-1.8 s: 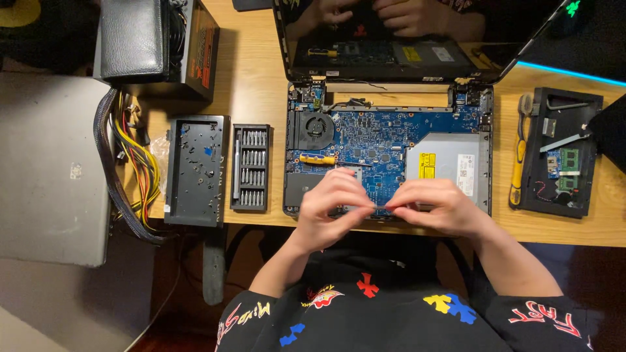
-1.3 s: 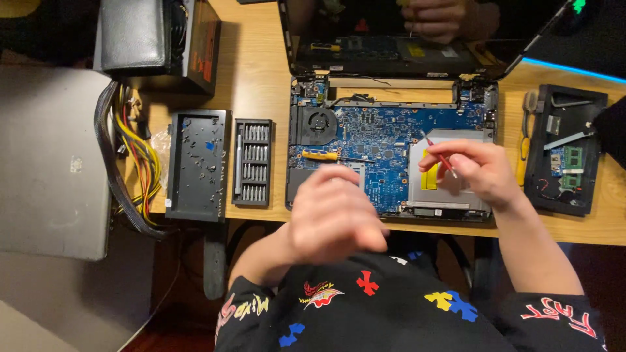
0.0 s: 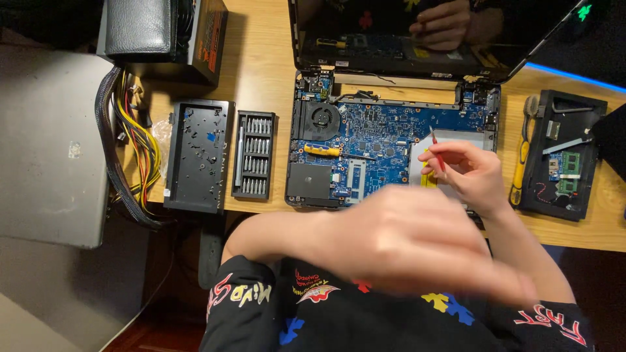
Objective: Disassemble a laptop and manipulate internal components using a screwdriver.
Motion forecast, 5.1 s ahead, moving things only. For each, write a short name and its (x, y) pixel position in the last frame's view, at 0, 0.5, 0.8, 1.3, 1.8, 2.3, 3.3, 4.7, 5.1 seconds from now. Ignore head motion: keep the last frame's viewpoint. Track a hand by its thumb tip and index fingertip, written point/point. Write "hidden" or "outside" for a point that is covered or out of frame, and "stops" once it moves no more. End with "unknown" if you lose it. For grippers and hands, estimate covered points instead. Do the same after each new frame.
thin red tweezers: (438, 154) (449, 156) (447, 154) (441, 164) (435, 167) (432, 168) stops
left hand: (453, 278)/(497, 278) (370, 176)/(374, 155) (360, 169)/(365, 159) (357, 168)/(368, 156) stops
right hand: (434, 161)/(432, 150) (437, 156)/(445, 151) (429, 154)/(424, 152) (425, 166)/(422, 158) (420, 171)/(415, 162) (418, 169)/(412, 161) (416, 169)/(409, 156) (416, 176)/(408, 168) (414, 172)/(406, 162)

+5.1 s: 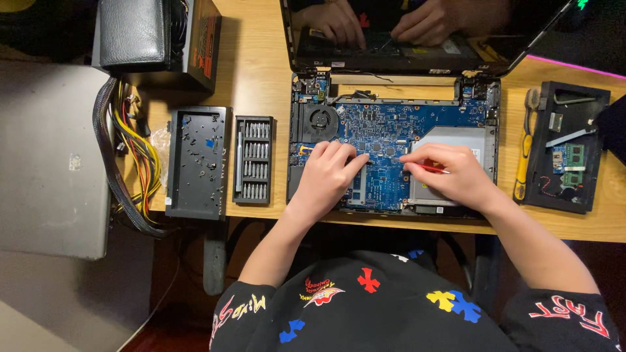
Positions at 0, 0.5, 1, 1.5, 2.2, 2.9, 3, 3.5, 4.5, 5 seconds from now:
thin red tweezers: (424, 167) (420, 169) (420, 164) (416, 170) (408, 173) (422, 153) (420, 142) (417, 150) (410, 147) (413, 148)
yellow-handled screwdriver: hidden hidden hidden hidden (326, 153) (323, 150) (323, 150) (315, 163) (328, 160) (334, 158)
left hand: (354, 170)/(364, 156) (354, 168)/(364, 155) (363, 167)/(363, 158) (363, 166)/(363, 158) (359, 167)/(361, 157) (354, 161)/(356, 153) (346, 161)/(357, 147) (353, 157)/(360, 138) (341, 165)/(362, 148) (336, 163)/(348, 153)
right hand: (410, 171)/(402, 162) (406, 170)/(399, 161) (404, 167)/(398, 159) (402, 170)/(397, 162) (397, 172)/(392, 163) (410, 157)/(403, 150) (409, 149)/(402, 142) (405, 155)/(397, 151) (399, 151)/(391, 150) (400, 152)/(392, 150)

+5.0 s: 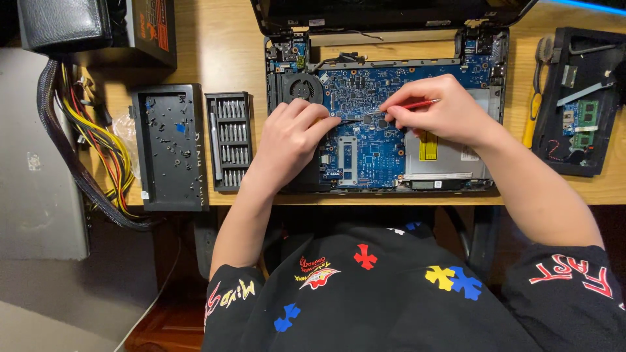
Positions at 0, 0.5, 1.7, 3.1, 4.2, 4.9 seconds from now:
thin red tweezers: (408, 107) (407, 103) (408, 113) (416, 124) (389, 110) (393, 144)
left hand: (321, 131)/(334, 119) (319, 129)/(336, 118) (320, 130)/(337, 119) (372, 136)/(378, 103) (375, 122)/(377, 107) (385, 154)/(386, 142)
right hand: (394, 112)/(384, 111) (393, 109)/(385, 109) (397, 121)/(396, 114) (402, 132)/(394, 123) outside (454, 145)/(445, 124)

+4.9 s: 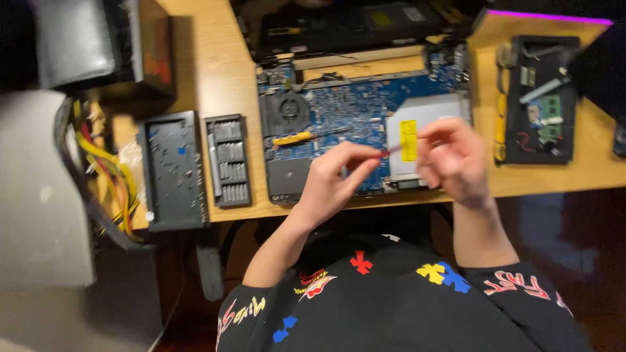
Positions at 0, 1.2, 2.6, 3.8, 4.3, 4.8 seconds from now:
thin red tweezers: (381, 154) (354, 179) (387, 182) (392, 193) stops
red-handled screwdriver: hidden (413, 174) (445, 174) (445, 181) (449, 182) (445, 174)
left hand: (374, 164)/(375, 153) (353, 170)/(340, 171) (374, 192)/(381, 181) (375, 204)/(384, 194) (375, 203)/(384, 194) (376, 202)/(390, 192)
right hand: (438, 154)/(428, 136) (431, 151)/(407, 154) (429, 180)/(426, 166) (427, 188)/(424, 173) (427, 192)/(426, 178) (430, 181)/(427, 168)

